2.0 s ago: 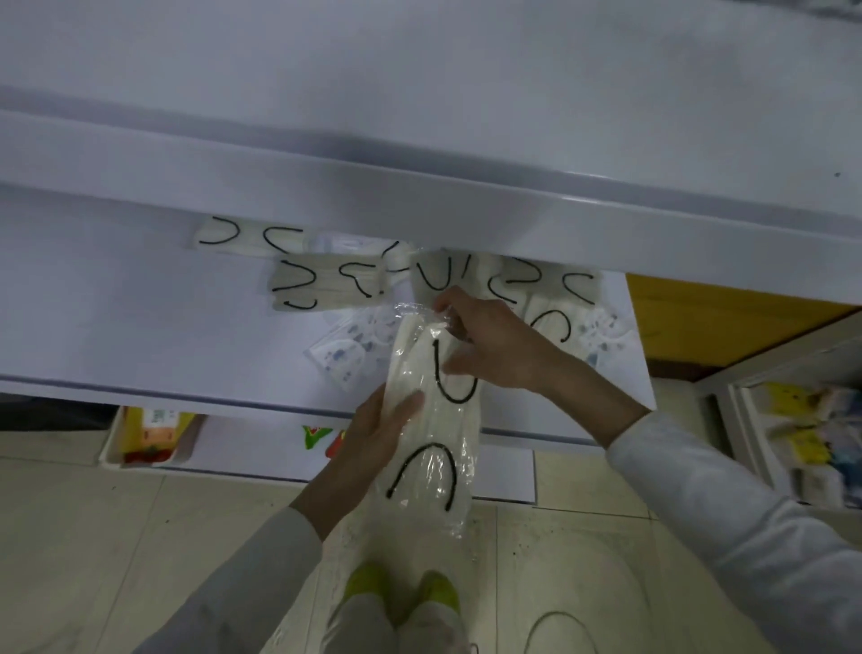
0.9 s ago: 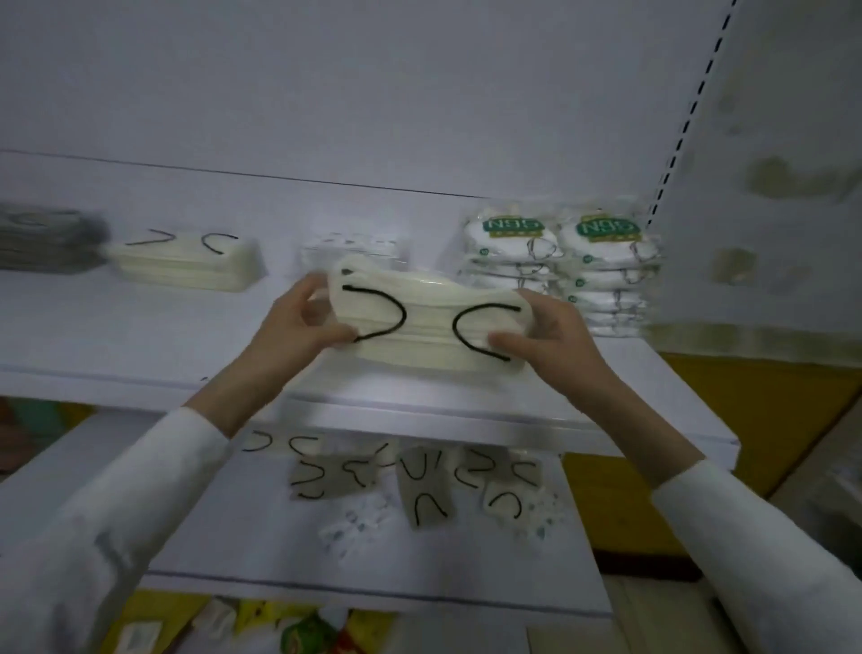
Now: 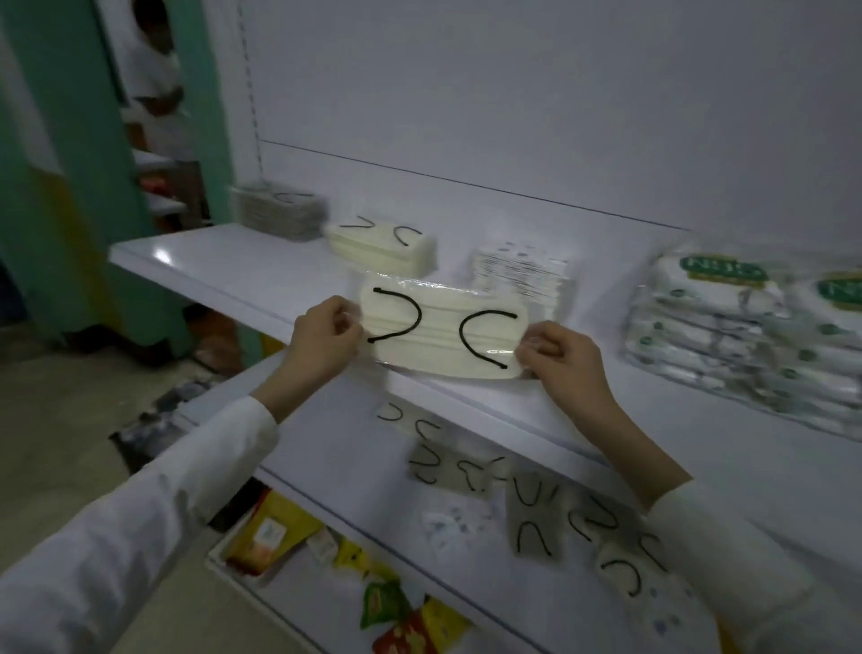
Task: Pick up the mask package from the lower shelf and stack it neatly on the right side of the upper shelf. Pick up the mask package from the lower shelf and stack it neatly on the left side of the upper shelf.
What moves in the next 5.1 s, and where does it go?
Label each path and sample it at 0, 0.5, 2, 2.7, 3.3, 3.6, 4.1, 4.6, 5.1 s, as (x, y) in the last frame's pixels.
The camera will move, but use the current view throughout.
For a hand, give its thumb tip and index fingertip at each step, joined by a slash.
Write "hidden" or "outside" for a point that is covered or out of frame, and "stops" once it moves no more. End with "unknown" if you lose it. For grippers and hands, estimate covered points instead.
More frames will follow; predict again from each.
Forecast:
bunch of cream mask packages: (442, 329) (233, 290) (380, 227) (356, 220) (356, 220) hidden hidden hidden hidden
gray mask package: (450, 469) (450, 469) (450, 469) (450, 469) (450, 469) (450, 469) (442, 463) (451, 468) (446, 494)
left hand: (353, 323)/(359, 314) (148, 293)/(151, 282) (335, 213)/(335, 223) (291, 215)/(296, 215) (276, 401)/(277, 400) (332, 473)/(335, 474) (319, 482)/(322, 480) (312, 486)/(315, 489) (345, 479)/(353, 478)
right hand: (521, 354)/(516, 348) (313, 307)/(299, 297) (422, 233)/(422, 237) (355, 217)/(365, 210) (325, 416)/(332, 417) (405, 529)/(402, 527) (438, 470)/(448, 492) (451, 480)/(455, 484) (452, 497)/(451, 495)

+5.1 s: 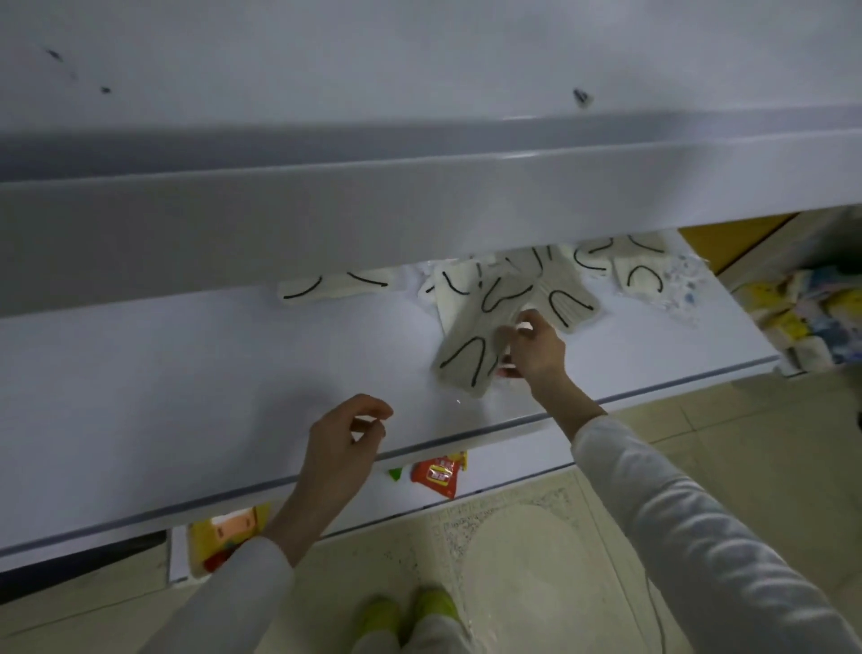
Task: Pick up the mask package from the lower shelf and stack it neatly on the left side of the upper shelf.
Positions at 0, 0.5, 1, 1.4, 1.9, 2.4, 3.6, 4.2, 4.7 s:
gray mask package: (485, 330) (479, 352) (499, 380) (511, 381) (543, 379) hidden hidden hidden hidden
gray mask package: (555, 286) (555, 286) (555, 286) (545, 278) (590, 302) (549, 372) (559, 363) (626, 379) hidden
gray mask package: (625, 244) (625, 244) (625, 244) (625, 244) (625, 244) (625, 244) (626, 241) (671, 294) (632, 403)
left hand: (375, 422)/(394, 413) (442, 386)/(432, 372) (480, 388)/(478, 370) (489, 397)/(494, 378) (502, 375)/(511, 380) (565, 378)/(534, 358) (565, 365)/(555, 352) (598, 361)/(628, 357) (644, 383)/(619, 371)
right hand: (505, 330)/(505, 328) (510, 346)/(518, 339) (568, 330)/(557, 336) (575, 299)/(584, 294) (627, 329)/(645, 322) (625, 387)/(598, 361) (614, 251)/(611, 228) (708, 294)/(700, 284) (676, 435)/(634, 428)

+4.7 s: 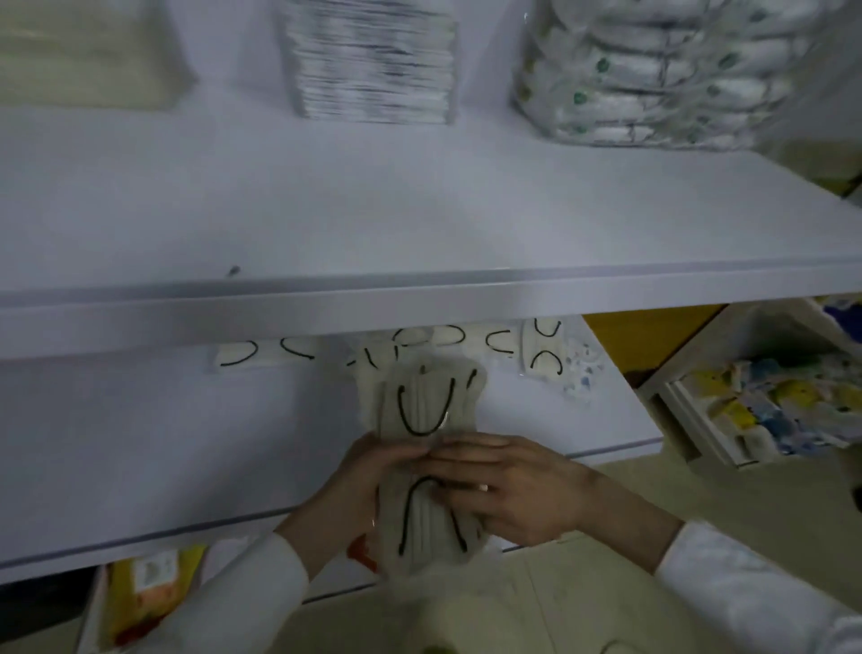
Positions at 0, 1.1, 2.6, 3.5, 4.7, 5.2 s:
gray mask package: (428, 461) outside outside outside outside outside
left hand: (437, 445)/(444, 437) outside outside outside outside (115, 512)/(128, 510)
right hand: (459, 490)/(431, 482) (440, 77)/outside outside outside unknown

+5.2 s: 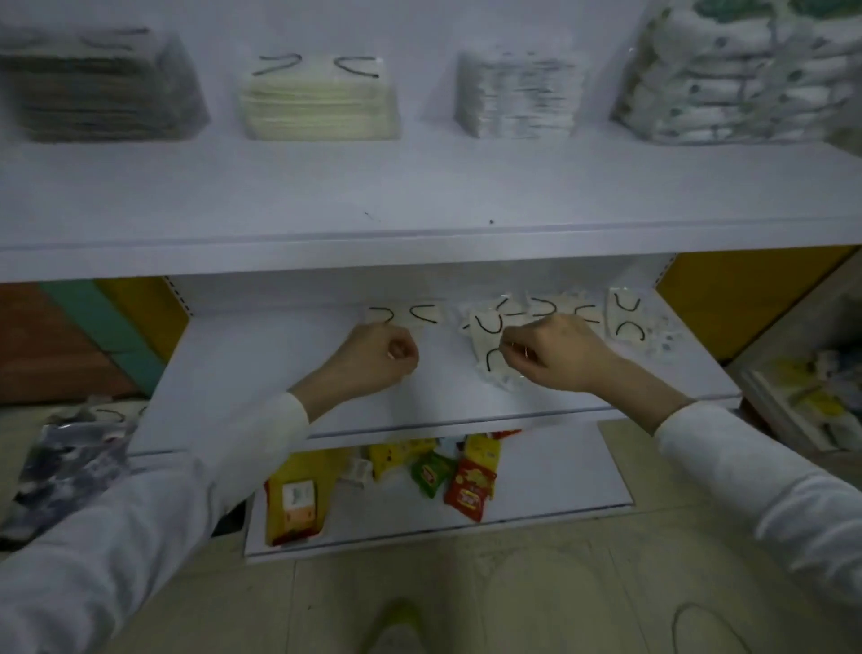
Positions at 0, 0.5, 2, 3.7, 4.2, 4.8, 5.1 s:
cream mask package: (492, 338) (492, 338) (413, 388) hidden hidden hidden hidden
cream mask package: (504, 307) (504, 307) (490, 318) (351, 387) (361, 376) hidden hidden
cream mask package: (404, 316) (404, 316) (404, 316) (394, 322) (403, 403) (477, 394) (542, 391)
left hand: (412, 360)/(416, 361) (423, 387)/(431, 388) (407, 384)/(408, 374) (348, 394)/(347, 382) (359, 379)/(370, 388) (473, 383)/(476, 370) (545, 379)/(543, 370)
right hand: (507, 339)/(526, 358) (529, 361)/(528, 368) (487, 324)/(509, 324) (419, 309)/(419, 319) (398, 346)/(399, 345) (481, 346)/(480, 322) (614, 337)/(607, 337)

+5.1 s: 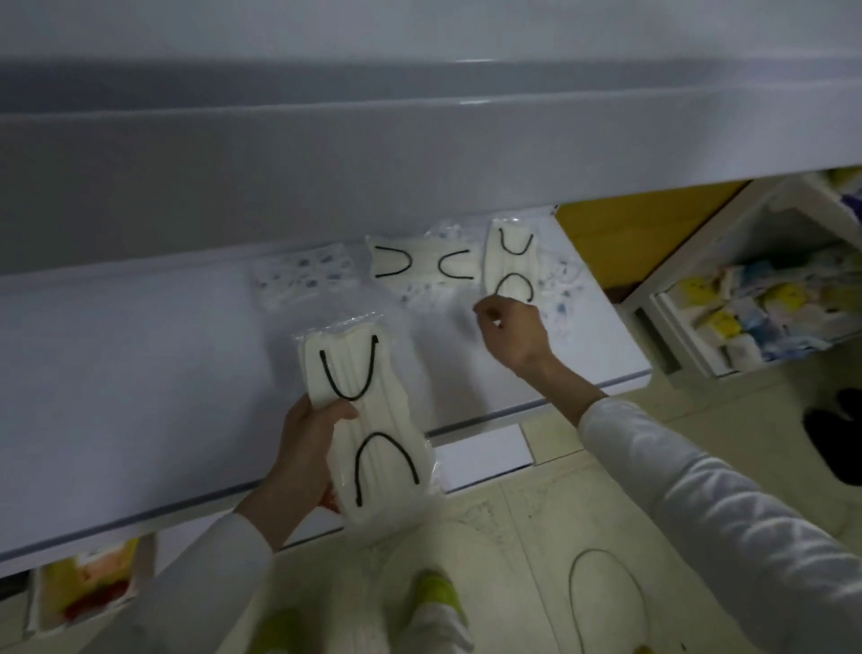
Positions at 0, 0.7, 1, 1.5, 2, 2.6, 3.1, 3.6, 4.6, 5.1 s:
cream mask package: (366, 418) (423, 391) (418, 389) hidden hidden hidden hidden hidden hidden hidden
cream mask package: (513, 263) (509, 265) (482, 275) (383, 362) (326, 390) (350, 399) hidden hidden hidden hidden
cream mask package: (423, 262) (423, 262) (423, 262) (423, 262) (425, 270) (455, 295) (393, 404) (275, 367) outside outside
left hand: (358, 411)/(359, 393) (410, 390)/(399, 375) (393, 387)/(389, 369) (384, 357)/(363, 349) (327, 389)/(303, 369) (337, 396)/(325, 379) (373, 361)/(364, 358) (263, 346)/(237, 332) unknown
right hand: (481, 315)/(474, 311) (524, 278)/(530, 279) (521, 285)/(532, 282) (423, 372)/(420, 341) (464, 277)/(496, 266) (499, 237)/(500, 234) (385, 328)/(370, 293) (324, 424)/(352, 359) unknown

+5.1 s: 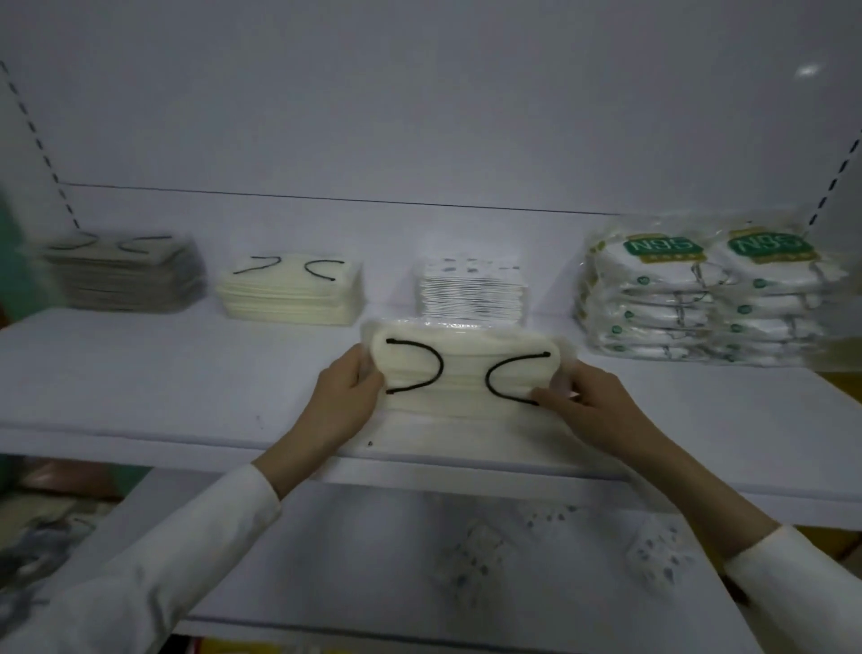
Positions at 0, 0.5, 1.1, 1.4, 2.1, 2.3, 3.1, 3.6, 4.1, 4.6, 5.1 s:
cream mask package: (465, 371) (263, 354) (165, 282) (246, 230) (277, 255) (278, 255) (276, 254) (276, 256) (271, 257) (275, 255) (283, 256)
left hand: (375, 368)/(373, 384) (152, 370)/(163, 360) (90, 283)/(89, 275) (178, 230)/(178, 217) (224, 244)/(229, 261) (227, 251)/(236, 253) (244, 277)/(236, 236) (246, 273)/(236, 235) (242, 278)/(234, 231) (248, 289)/(224, 227) (245, 284)/(245, 283)
right hand: (531, 383)/(539, 385) (347, 356)/(342, 347) (232, 301)/(243, 294) (299, 244)/(335, 223) (310, 259)/(339, 258) (315, 260)/(344, 256) (303, 290)/(335, 246) (305, 277)/(335, 249) (300, 272)/(336, 238) (298, 279)/(323, 242) (301, 277)/(353, 266)

